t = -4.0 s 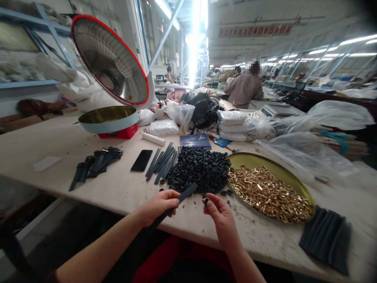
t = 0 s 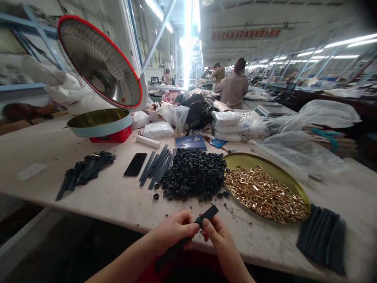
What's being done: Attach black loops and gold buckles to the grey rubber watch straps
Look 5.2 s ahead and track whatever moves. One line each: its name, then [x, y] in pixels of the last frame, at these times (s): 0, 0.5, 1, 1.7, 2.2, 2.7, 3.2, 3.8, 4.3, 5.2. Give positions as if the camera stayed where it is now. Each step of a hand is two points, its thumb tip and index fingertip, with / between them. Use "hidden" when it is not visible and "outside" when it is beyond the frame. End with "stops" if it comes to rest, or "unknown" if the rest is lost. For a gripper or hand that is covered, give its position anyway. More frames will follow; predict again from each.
grey rubber watch strap: [187, 237] [197, 229] [193, 225] [194, 235] [190, 240] [193, 229] [191, 235] [196, 234] [200, 232] [206, 240]
gold buckle: hidden hidden hidden [245, 203] [210, 223] [200, 226] [207, 222] [198, 233] [202, 232] [201, 243]
left hand: [200, 226]/[192, 227] [199, 236]/[199, 242] [202, 219]/[200, 232] [210, 215]/[211, 220] [199, 229]/[201, 229] [196, 220]/[197, 228] [191, 234]/[190, 248] [195, 239]/[195, 247] [205, 228]/[201, 237] [204, 248]/[199, 261]
right hand: [205, 221]/[201, 221] [199, 235]/[196, 232] [247, 217]/[243, 216] [247, 201]/[248, 203] [210, 220]/[210, 211] [200, 225]/[201, 219] [208, 223]/[208, 216] [202, 230]/[196, 223] [207, 226]/[202, 227] [209, 249]/[212, 254]

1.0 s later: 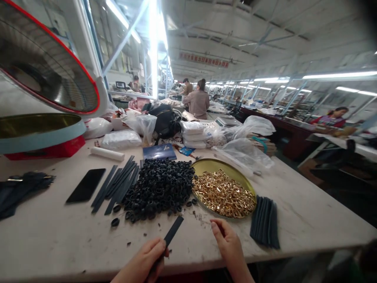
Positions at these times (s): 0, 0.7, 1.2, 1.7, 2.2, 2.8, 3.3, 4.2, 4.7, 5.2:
grey rubber watch strap: [164, 245] [166, 257] [161, 266] [165, 250] [162, 259] [168, 255] [172, 252] [178, 259] [180, 254] [182, 249]
gold buckle: hidden [211, 208] [178, 240] [168, 246] [175, 240] [164, 257] [170, 254] [168, 268] [173, 254] [176, 243]
left hand: [169, 238]/[168, 254] [178, 231]/[179, 235] [165, 252]/[169, 251] [163, 241]/[165, 251] [157, 261]/[156, 280] [160, 266]/[161, 276] [172, 248]/[168, 261] [171, 274]/outside unknown
right hand: [213, 223]/[210, 222] [213, 206]/[214, 207] [177, 237]/[178, 226] [168, 246]/[169, 238] [176, 241]/[176, 233] [168, 252]/[163, 244] [174, 245]/[170, 247] [177, 273]/[180, 278] unknown

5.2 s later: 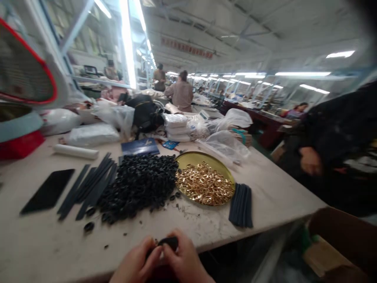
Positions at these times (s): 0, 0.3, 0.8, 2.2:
grey rubber watch strap: [166, 244] [156, 253] [132, 256] [140, 276]
gold buckle: [156, 242] [146, 249] hidden hidden
black keeper loop: hidden hidden [169, 205] [152, 278]
left hand: [159, 249]/[154, 262] [151, 255]/[151, 245] [138, 250]/[135, 260] [148, 272]/[141, 264]
right hand: [165, 246]/[164, 248] [151, 257]/[152, 262] [169, 208]/[169, 208] [149, 273]/[146, 270]

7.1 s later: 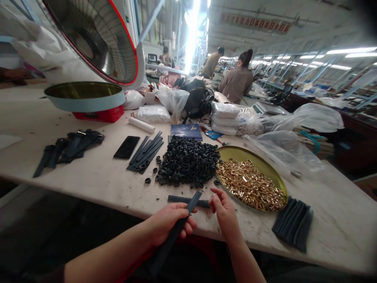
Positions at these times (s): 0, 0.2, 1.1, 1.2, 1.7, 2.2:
grey rubber watch strap: [177, 230] [177, 226] [186, 206] [186, 210] [185, 208] [196, 209]
black keeper loop: [214, 193] [216, 193] [202, 198] [204, 200] [201, 201] [198, 209]
left hand: [193, 214]/[197, 212] [191, 209]/[195, 208] [192, 205]/[190, 214] [189, 210]/[190, 218] [188, 209]/[188, 216] [192, 210]/[193, 212]
right hand: [212, 195]/[210, 191] [218, 193]/[216, 190] [207, 197]/[202, 194] [205, 201]/[202, 198] [205, 203]/[202, 203] [197, 211]/[196, 210]

